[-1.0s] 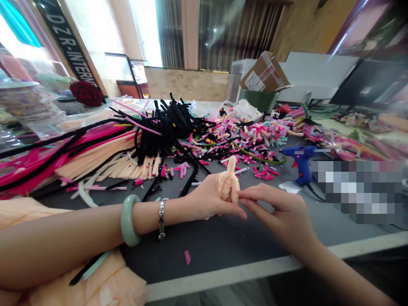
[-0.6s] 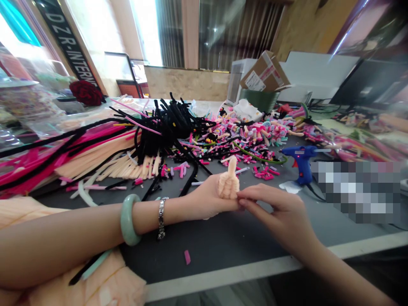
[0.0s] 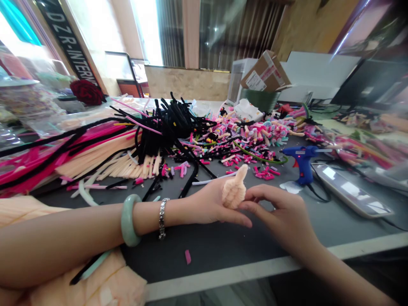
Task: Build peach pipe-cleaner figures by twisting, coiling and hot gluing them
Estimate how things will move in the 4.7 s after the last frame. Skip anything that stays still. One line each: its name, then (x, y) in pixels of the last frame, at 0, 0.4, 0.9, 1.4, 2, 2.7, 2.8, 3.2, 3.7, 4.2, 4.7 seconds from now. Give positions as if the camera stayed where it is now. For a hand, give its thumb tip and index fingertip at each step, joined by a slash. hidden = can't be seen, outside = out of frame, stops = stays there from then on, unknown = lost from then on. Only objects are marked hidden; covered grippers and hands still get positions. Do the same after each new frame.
peach pipe-cleaner figure: (234, 190) (236, 193) (239, 201) (242, 207) (245, 213) (243, 211) (241, 207) (236, 197) (232, 193) (232, 196) (233, 200)
left hand: (256, 229)/(242, 202) (255, 234)/(242, 208) (258, 240)/(243, 214) (250, 220)/(237, 210) (243, 213)/(236, 209) (243, 211)/(232, 206) (242, 210)/(232, 204) (241, 198)/(225, 195) (234, 195)/(220, 190) (231, 196)/(220, 193) (227, 199)/(222, 197)
right hand: (241, 202)/(243, 203) (243, 200)/(245, 205) (243, 201)/(247, 208) (248, 220)/(250, 193) (245, 214)/(247, 210) (243, 213)/(245, 210) (243, 213)/(246, 207) (252, 203)/(255, 202) (251, 200)/(250, 205) (250, 205)/(248, 207) (252, 203)/(249, 209)

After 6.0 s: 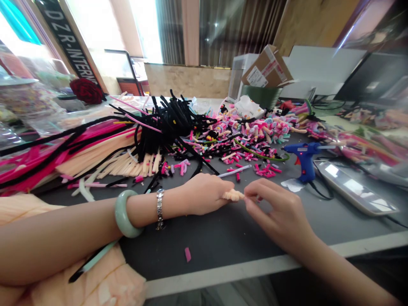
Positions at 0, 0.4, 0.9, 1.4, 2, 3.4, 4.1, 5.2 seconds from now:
peach pipe-cleaner figure: (233, 196) (233, 197) (233, 199) (241, 197) (238, 199) (241, 199) (243, 193) (249, 195)
left hand: (233, 196)/(222, 200) (226, 197)/(222, 195) (236, 204)/(223, 197) (241, 203)/(231, 196) (240, 207)/(228, 198) (241, 205)/(228, 199) (244, 195)/(230, 198) (245, 203)/(244, 191)
right hand: (250, 198)/(248, 204) (249, 198)/(244, 205) (249, 199)/(245, 205) (251, 198)/(249, 203) (248, 199)/(246, 204) (248, 198)/(244, 203) (249, 193)/(250, 201) (254, 198)/(253, 196)

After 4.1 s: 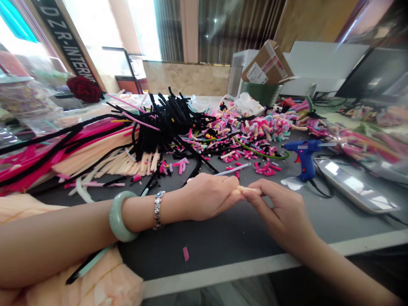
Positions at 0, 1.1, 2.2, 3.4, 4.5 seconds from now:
peach pipe-cleaner figure: (242, 192) (248, 193) (245, 196) (252, 196) (250, 209)
left hand: (243, 194)/(229, 196) (244, 202)/(243, 189) (249, 210)/(248, 190) (243, 196)/(248, 198) (247, 206)/(245, 203)
right hand: (248, 192)/(249, 200) (253, 197)/(252, 194) (255, 199)/(255, 201) (256, 203)/(256, 208) (255, 212)/(255, 216)

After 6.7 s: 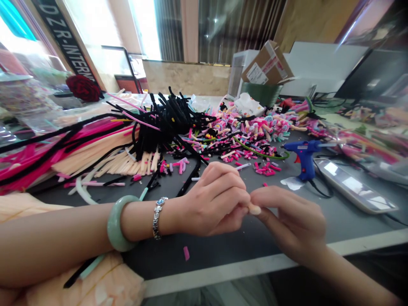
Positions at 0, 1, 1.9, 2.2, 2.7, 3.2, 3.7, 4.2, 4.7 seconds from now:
peach pipe-cleaner figure: (252, 208) (251, 200) (252, 199) (252, 198) (248, 199) (251, 198) (243, 197) (243, 194) (243, 206)
left hand: (246, 204)/(247, 208) (246, 205)/(251, 198) (241, 198)/(244, 202) (242, 200)/(245, 203) (239, 201)/(253, 199) (244, 198)/(255, 196) (243, 198)/(244, 197) (242, 197)/(250, 190) (249, 215)/(255, 205)
right hand: (255, 207)/(253, 212) (259, 202)/(254, 203) (256, 201)/(255, 205) (256, 197)/(255, 203) (256, 200)/(252, 200) (254, 196)/(253, 201) (252, 197)/(251, 203) (256, 197)/(253, 203) (260, 207)/(253, 211)

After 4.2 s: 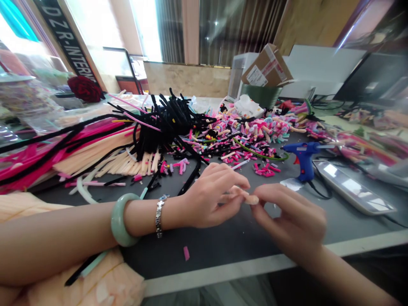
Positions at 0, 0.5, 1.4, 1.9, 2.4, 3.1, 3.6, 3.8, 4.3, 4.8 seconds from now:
peach pipe-cleaner figure: (242, 195) (243, 207) (247, 202) (248, 204) (251, 205) (251, 203) (250, 209) (251, 206) (253, 209) (248, 208)
left hand: (242, 198)/(250, 191) (248, 215)/(254, 206) (243, 208)/(247, 203) (244, 207)/(241, 203) (250, 213)/(244, 202) (249, 211)/(241, 202) (243, 205)/(239, 205) (246, 200)/(243, 202) (247, 208)/(239, 206) (253, 221)/(239, 206)
right hand: (255, 197)/(252, 203) (259, 208)/(252, 211) (254, 206)/(254, 205) (256, 206)/(256, 205) (262, 205)/(259, 206) (257, 204)/(254, 203) (255, 216)/(248, 222) (254, 213)/(247, 215) (262, 211)/(255, 217) (256, 214)/(258, 222)

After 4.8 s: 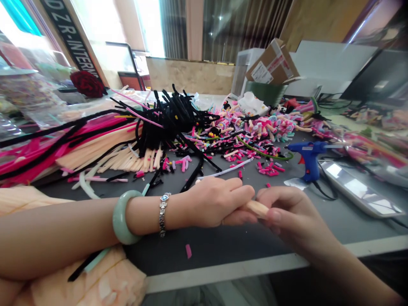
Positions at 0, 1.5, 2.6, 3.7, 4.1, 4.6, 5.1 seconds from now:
peach pipe-cleaner figure: (254, 207) (251, 207) (251, 202) (248, 201) (248, 202) (248, 202) (252, 202)
left hand: (259, 221)/(243, 205) (261, 224)/(239, 206) (256, 209)/(243, 200) (253, 208)/(241, 200) stops
right hand: (263, 214)/(264, 222) (263, 210)/(261, 217) (262, 206)/(256, 215) (254, 202)/(252, 210) (255, 202)/(254, 215) (251, 202)/(254, 213) (268, 204)/(256, 212)

